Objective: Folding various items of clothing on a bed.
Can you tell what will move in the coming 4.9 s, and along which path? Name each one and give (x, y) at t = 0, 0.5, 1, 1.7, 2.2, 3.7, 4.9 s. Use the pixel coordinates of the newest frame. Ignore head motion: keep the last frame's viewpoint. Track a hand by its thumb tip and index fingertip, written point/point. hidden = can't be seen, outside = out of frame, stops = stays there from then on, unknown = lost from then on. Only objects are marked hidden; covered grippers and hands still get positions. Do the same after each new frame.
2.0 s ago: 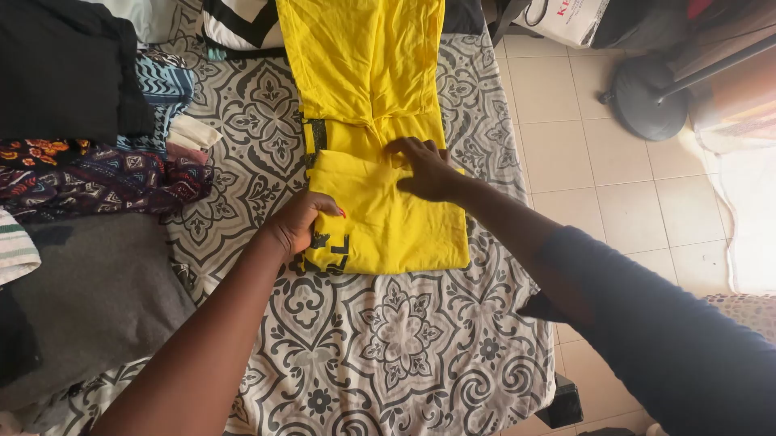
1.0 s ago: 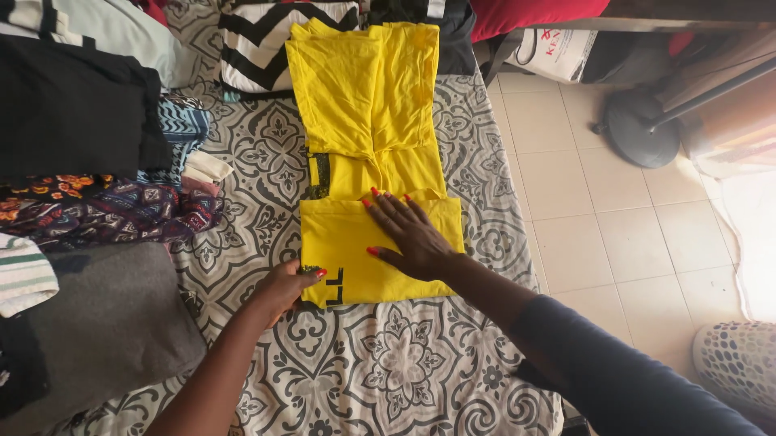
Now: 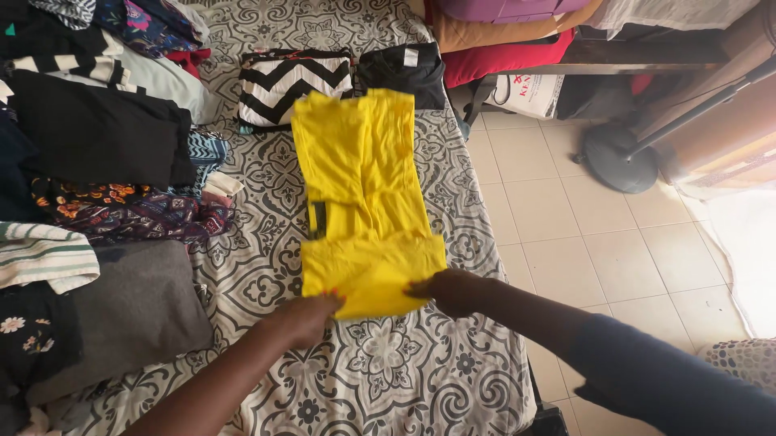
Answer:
yellow T-shirt: (367, 206) (371, 231) (374, 205) (378, 185) (368, 188) (349, 131) (372, 210)
left hand: (319, 321)/(343, 296) (318, 271)/(320, 258) (308, 192)/(306, 194) (312, 144)/(299, 136) (369, 171)/(345, 147) (303, 195)/(329, 241) (314, 194)/(293, 194)
right hand: (441, 295)/(406, 289) (441, 248)/(437, 232) (432, 171)/(438, 166) (424, 135)/(431, 122) (371, 169)/(373, 142) (368, 117)/(360, 122) (388, 162)/(382, 150)

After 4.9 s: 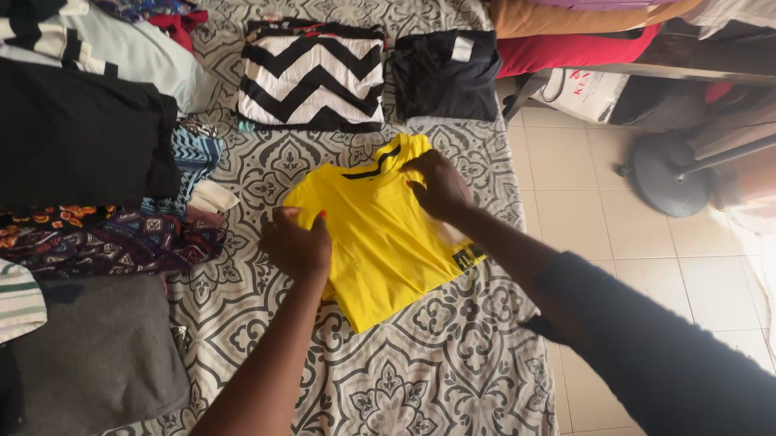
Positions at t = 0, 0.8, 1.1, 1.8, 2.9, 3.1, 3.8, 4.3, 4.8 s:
yellow T-shirt: (382, 236) (387, 239) (389, 240) (380, 244) (432, 183) (419, 246) (408, 266) stops
folded black shirt stack: (446, 76) (446, 76) (446, 76) (446, 76) (446, 76) (446, 76) (440, 78) (437, 69) (456, 184)
left hand: (315, 213)/(289, 211) (352, 204)/(336, 184) (383, 215)/(337, 182) (326, 214)/(313, 233) (396, 99)/(398, 111) (377, 157)/(383, 169) (411, 90)/(390, 113) (402, 87)/(399, 84) (423, 217)/(411, 205)
right hand: (410, 184)/(404, 169) (405, 145)/(387, 140) (409, 155)/(402, 146) (409, 183)/(413, 192) (488, 124)/(479, 123) (490, 173)/(475, 172) (479, 87)/(476, 106) (480, 76)/(466, 77) (507, 202)/(498, 188)

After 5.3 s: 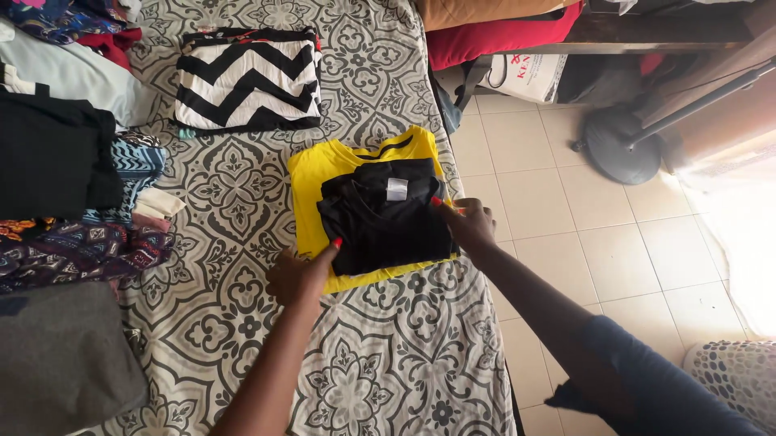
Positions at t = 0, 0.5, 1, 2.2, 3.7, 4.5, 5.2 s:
yellow T-shirt: (313, 212) (317, 185) (329, 34) (336, 98) stops
folded black shirt stack: (386, 218) (392, 203) (401, 67) (406, 99) stops
left hand: (336, 253)/(291, 252) (361, 214)/(352, 212) (367, 82)/(350, 67) (336, 175)/(289, 159) outside outside unknown
right hand: (440, 206)/(461, 204) (426, 191)/(420, 206) (443, 59)/(451, 57) (448, 150)/(471, 129) (8, 316)/(5, 299) outside unknown

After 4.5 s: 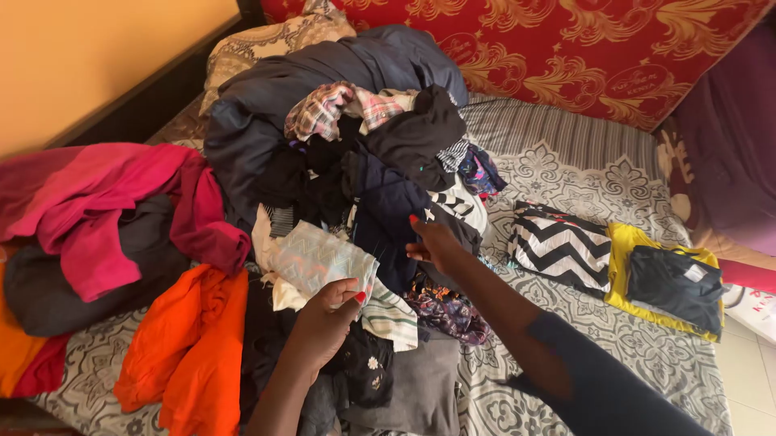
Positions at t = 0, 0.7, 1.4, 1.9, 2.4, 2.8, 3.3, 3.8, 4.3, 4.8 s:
navy printed T-shirt: (390, 212) (550, 188) outside outside outside outside outside outside outside outside
left hand: (361, 297)/(355, 284) (526, 200)/(514, 194) outside outside outside outside outside/(759, 251) (761, 204)/(705, 206) (700, 336)/(686, 334) outside
right hand: (414, 221)/(416, 230) outside/(639, 180) outside outside outside outside outside outside (761, 332)/(716, 325) outside

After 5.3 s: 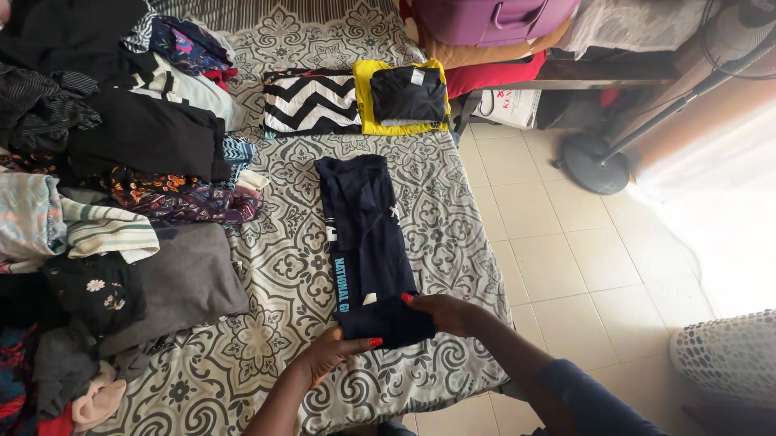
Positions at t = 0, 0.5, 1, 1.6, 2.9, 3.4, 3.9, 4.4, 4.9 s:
left hand: (376, 343)/(372, 338) (362, 354)/(348, 352) (355, 326)/(351, 323) (353, 321)/(352, 317) (418, 314)/(413, 294) (410, 295)/(404, 293) (416, 292)/(423, 282) (398, 290)/(383, 284) (363, 334)/(337, 332)
right hand: (411, 298)/(402, 311) (424, 321)/(420, 332) (423, 307)/(424, 305) (419, 285)/(413, 286) (429, 316)/(421, 310) (426, 316)/(416, 305) (420, 313)/(412, 303) (418, 310)/(416, 303) (425, 322)/(433, 320)

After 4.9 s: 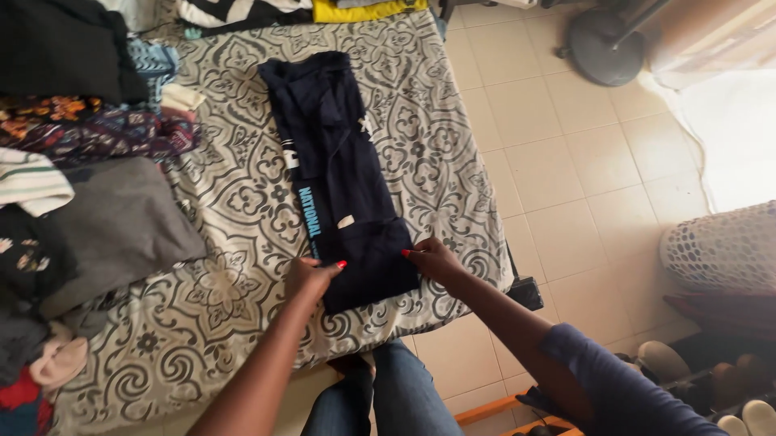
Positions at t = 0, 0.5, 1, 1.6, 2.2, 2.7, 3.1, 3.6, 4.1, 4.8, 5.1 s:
navy printed T-shirt: (342, 184) (343, 181) (334, 142) (337, 126) (338, 134) (336, 132) (334, 129) (335, 117) (335, 125) (332, 126) (330, 98)
left hand: (342, 266)/(314, 265) (351, 301)/(329, 310) (311, 185)/(315, 187) (336, 176)/(300, 130) (327, 181)/(308, 181) (312, 166)/(316, 180) (310, 153)/(302, 149) (304, 141)/(295, 130) (330, 174)/(314, 145) (318, 188)/(324, 185) (284, 87)/(290, 116)
right hand: (408, 251)/(417, 248) (404, 283)/(413, 278) (401, 175)/(393, 169) (393, 135)/(394, 135) (381, 171)/(390, 166) (383, 136)/(390, 137) (389, 146)/(395, 140) (382, 117)/(383, 99) (369, 157)/(369, 121) (400, 178)/(388, 164) (370, 119)/(375, 116)

